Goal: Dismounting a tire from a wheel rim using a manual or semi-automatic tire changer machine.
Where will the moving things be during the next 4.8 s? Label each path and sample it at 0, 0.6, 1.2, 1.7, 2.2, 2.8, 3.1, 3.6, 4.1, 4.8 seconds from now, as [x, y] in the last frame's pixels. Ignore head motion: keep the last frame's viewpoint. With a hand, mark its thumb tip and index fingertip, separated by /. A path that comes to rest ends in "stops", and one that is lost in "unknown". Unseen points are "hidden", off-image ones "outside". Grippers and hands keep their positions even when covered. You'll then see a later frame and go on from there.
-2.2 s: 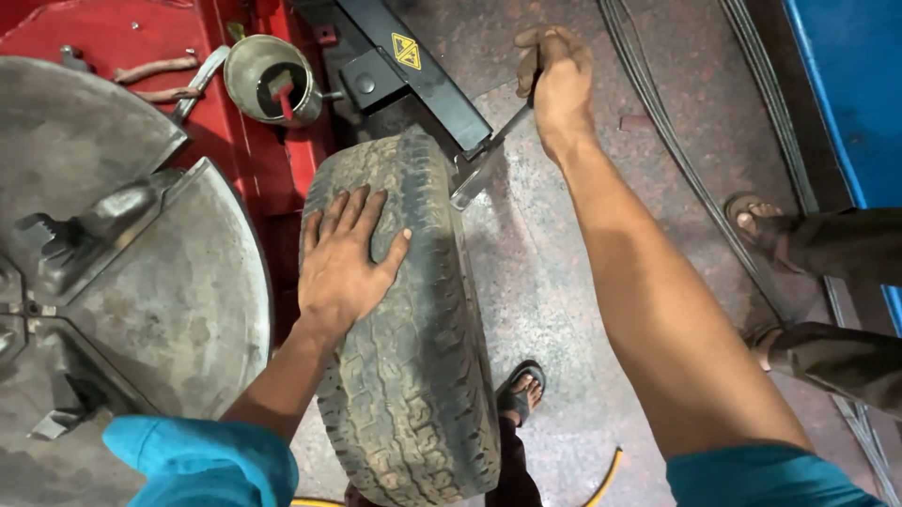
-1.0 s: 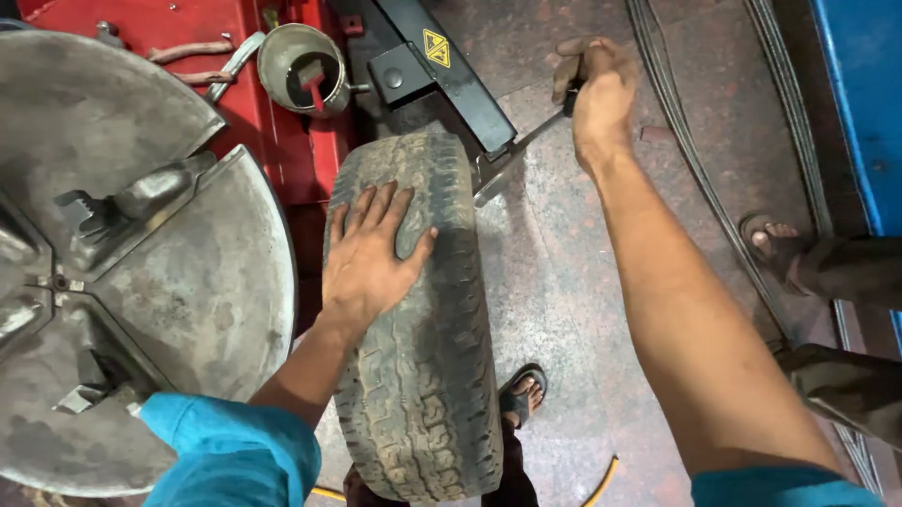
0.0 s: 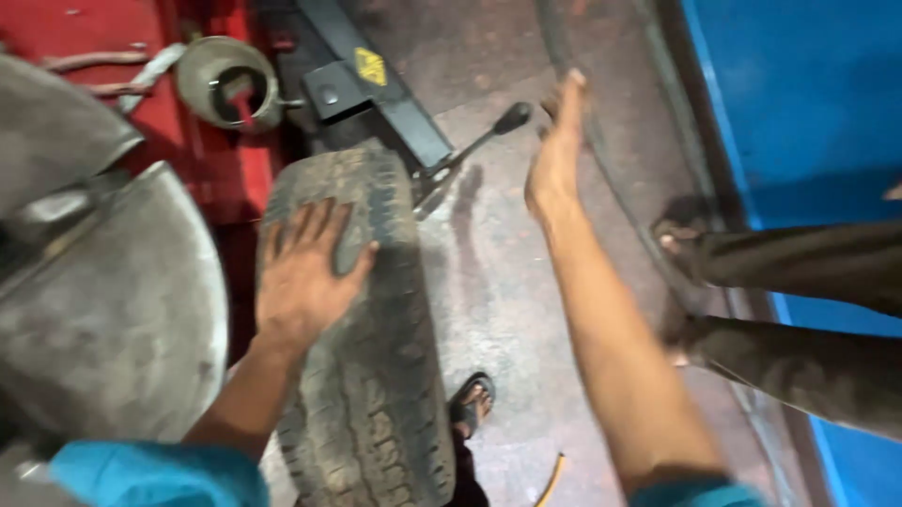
left hand: [372, 247]/[342, 201] [376, 247]/[343, 201] [384, 242]/[350, 197] [359, 245]/[346, 203] [358, 238]/[341, 199] [356, 236]/[342, 201] [355, 236]/[340, 202] [338, 294]/[298, 259] [346, 288]/[309, 256] [340, 288]/[307, 255]
right hand: [577, 99]/[572, 88] [711, 365]/[796, 364] [432, 357]/[450, 326] [378, 274]/[406, 225] [376, 269]/[408, 218] [375, 270]/[416, 215] [369, 272]/[418, 206] [361, 257]/[404, 195] [369, 251]/[410, 197] [373, 245]/[409, 200]

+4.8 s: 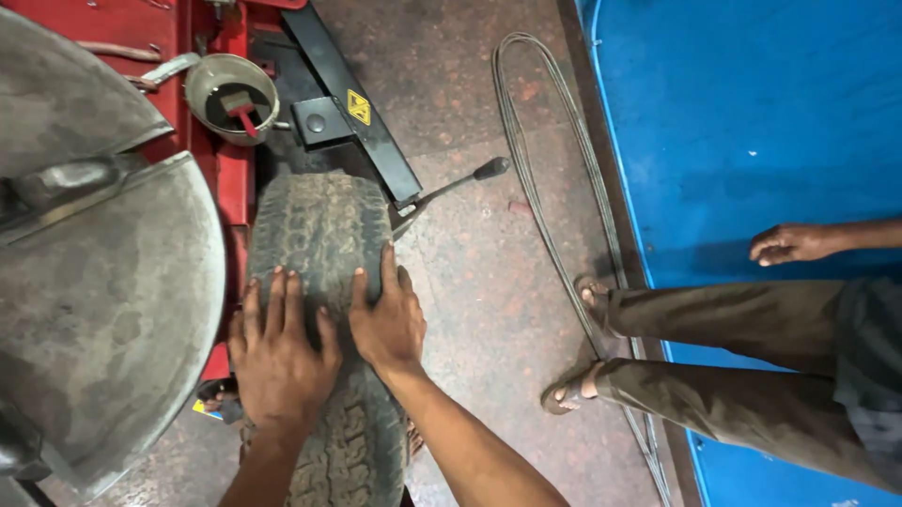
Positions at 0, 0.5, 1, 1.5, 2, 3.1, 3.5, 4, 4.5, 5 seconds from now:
right hand: [357, 276]/[396, 241] [359, 274]/[392, 241] [360, 271]/[393, 239] [360, 275]/[421, 237] [352, 280]/[397, 240] [338, 282]/[377, 243] [339, 279]/[376, 241] [342, 281]/[380, 237] [339, 288]/[376, 236] [336, 283]/[371, 242]

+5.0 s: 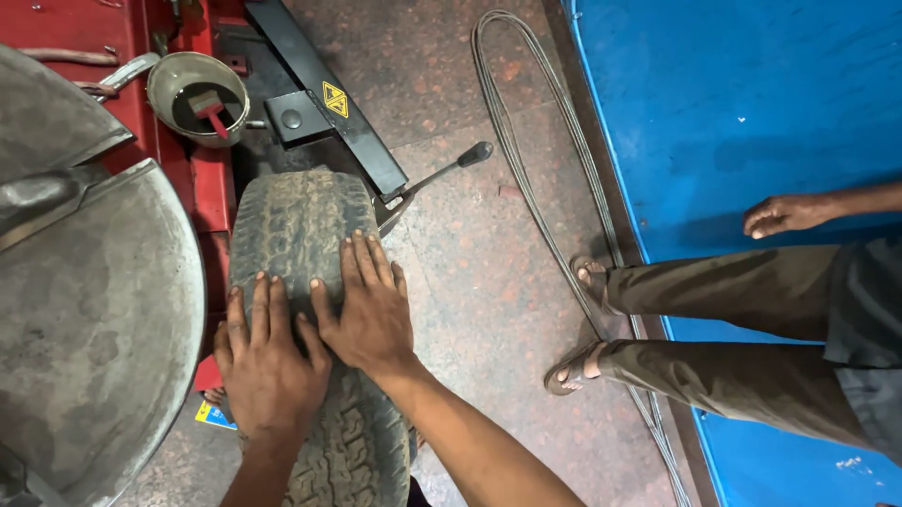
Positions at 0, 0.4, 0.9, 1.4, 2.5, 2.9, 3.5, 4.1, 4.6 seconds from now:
left hand: [301, 318]/[273, 279] [322, 306]/[287, 269] [299, 320]/[250, 281] [302, 319]/[257, 282] [300, 313]/[260, 279] [301, 313]/[262, 279] [301, 313]/[261, 277] [303, 313]/[264, 280] [300, 319]/[262, 288]
right hand: [318, 287]/[352, 242] [346, 273]/[391, 226] [328, 280]/[394, 242] [332, 277]/[399, 239] [330, 272]/[393, 239] [330, 272]/[393, 238] [330, 272]/[389, 239] [354, 257]/[401, 239] [347, 262]/[382, 253]

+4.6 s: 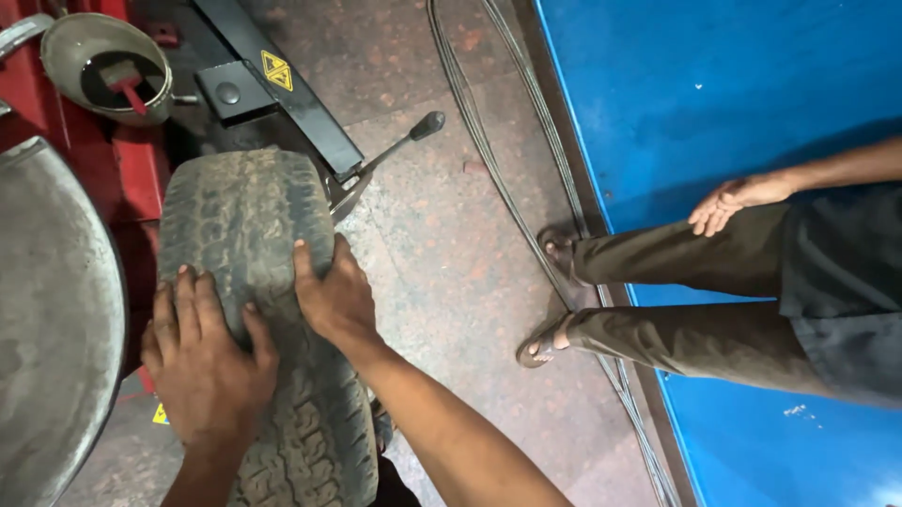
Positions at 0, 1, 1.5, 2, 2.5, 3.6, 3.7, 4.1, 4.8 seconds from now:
worn dusty tire on wheel rim: [268, 338] [274, 347] [274, 348] [265, 357] [274, 338] stops
bead breaker lever with black grip: [390, 151] [390, 151] [390, 151] [390, 151] [390, 151] [407, 145] stops
left hand: [247, 307]/[201, 276] [253, 312]/[204, 273] [291, 314]/[251, 254] [286, 270]/[238, 220] [296, 250]/[249, 204] stops
right hand: [299, 244]/[340, 234] [306, 244]/[344, 233] [302, 246]/[337, 234] [317, 247]/[327, 239] [466, 167]/[442, 172] [436, 95]/[415, 90] stops

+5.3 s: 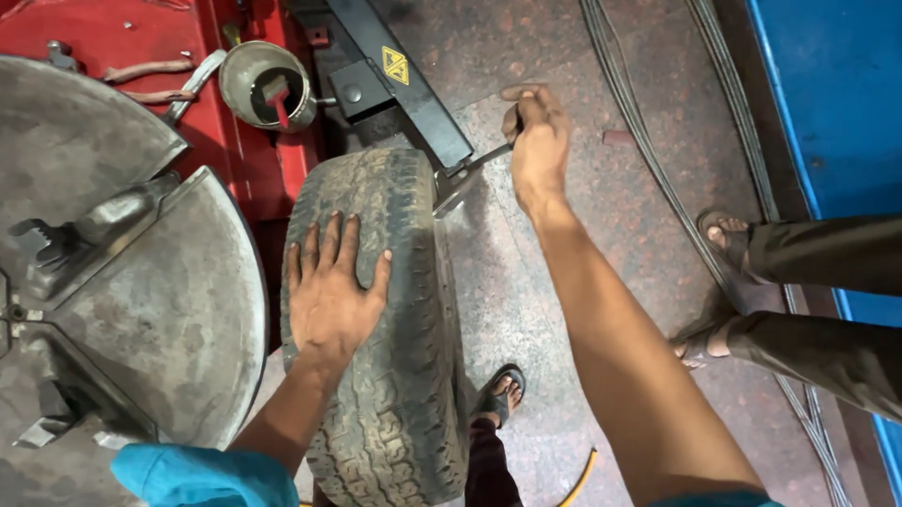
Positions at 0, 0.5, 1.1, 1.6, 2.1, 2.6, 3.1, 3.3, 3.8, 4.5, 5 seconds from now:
worn dusty tire on wheel rim: [378, 328] [375, 330] [374, 328] [375, 327] [378, 327] [379, 322] [362, 318] [370, 319] [378, 281] [382, 291] [391, 330]
bead breaker lever with black grip: [495, 154] [495, 165] [492, 167] [491, 170] [488, 173] [487, 169] [487, 179] [514, 170] stops
left hand: [384, 258]/[349, 215] [384, 258]/[351, 217] [384, 260]/[347, 216] [385, 260]/[352, 217] [385, 260]/[353, 219] [387, 255]/[356, 217] [381, 262]/[352, 222] [390, 260]/[361, 222] [399, 259]/[370, 218] [401, 255]/[370, 221] [411, 256]/[375, 220]
right hand: [527, 97]/[504, 99] [526, 126]/[506, 121] [530, 128]/[507, 122] [528, 132]/[506, 123] [523, 133]/[500, 125] [522, 134]/[501, 128] [527, 156]/[525, 137] [619, 230]/[582, 203] [446, 304]/[497, 263] [414, 311]/[454, 273] [428, 310]/[453, 276]

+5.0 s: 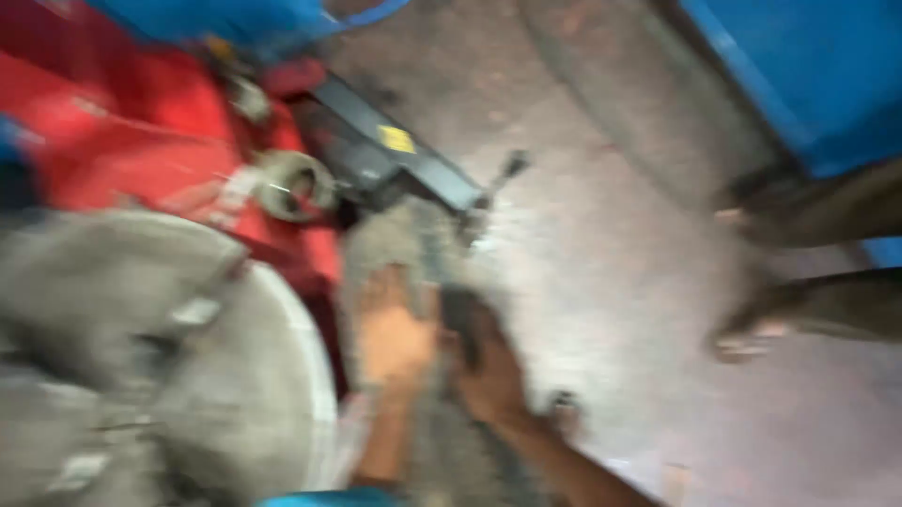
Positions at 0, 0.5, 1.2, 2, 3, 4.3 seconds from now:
worn dusty tire on wheel rim: [430, 359] [454, 359] [436, 365] [427, 353] [416, 341] [415, 323]
right hand: [458, 332]/[476, 296] [461, 333]/[492, 292] [446, 338]/[480, 296] [615, 332]/[584, 324] [507, 171]/[530, 79] [466, 194]/[488, 120]

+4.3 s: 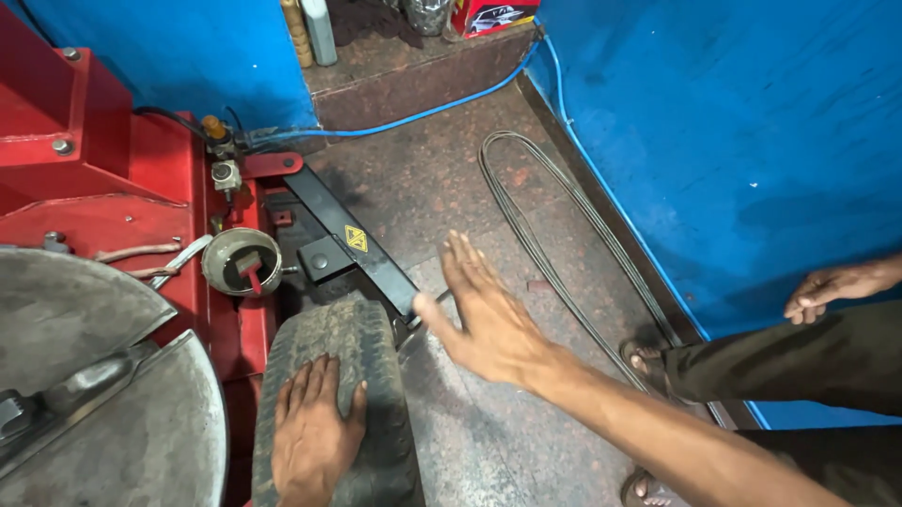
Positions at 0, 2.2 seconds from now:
worn dusty tire on wheel rim: [338, 415] [329, 397]
right hand: [421, 301]/[450, 238] outside/[524, 473]

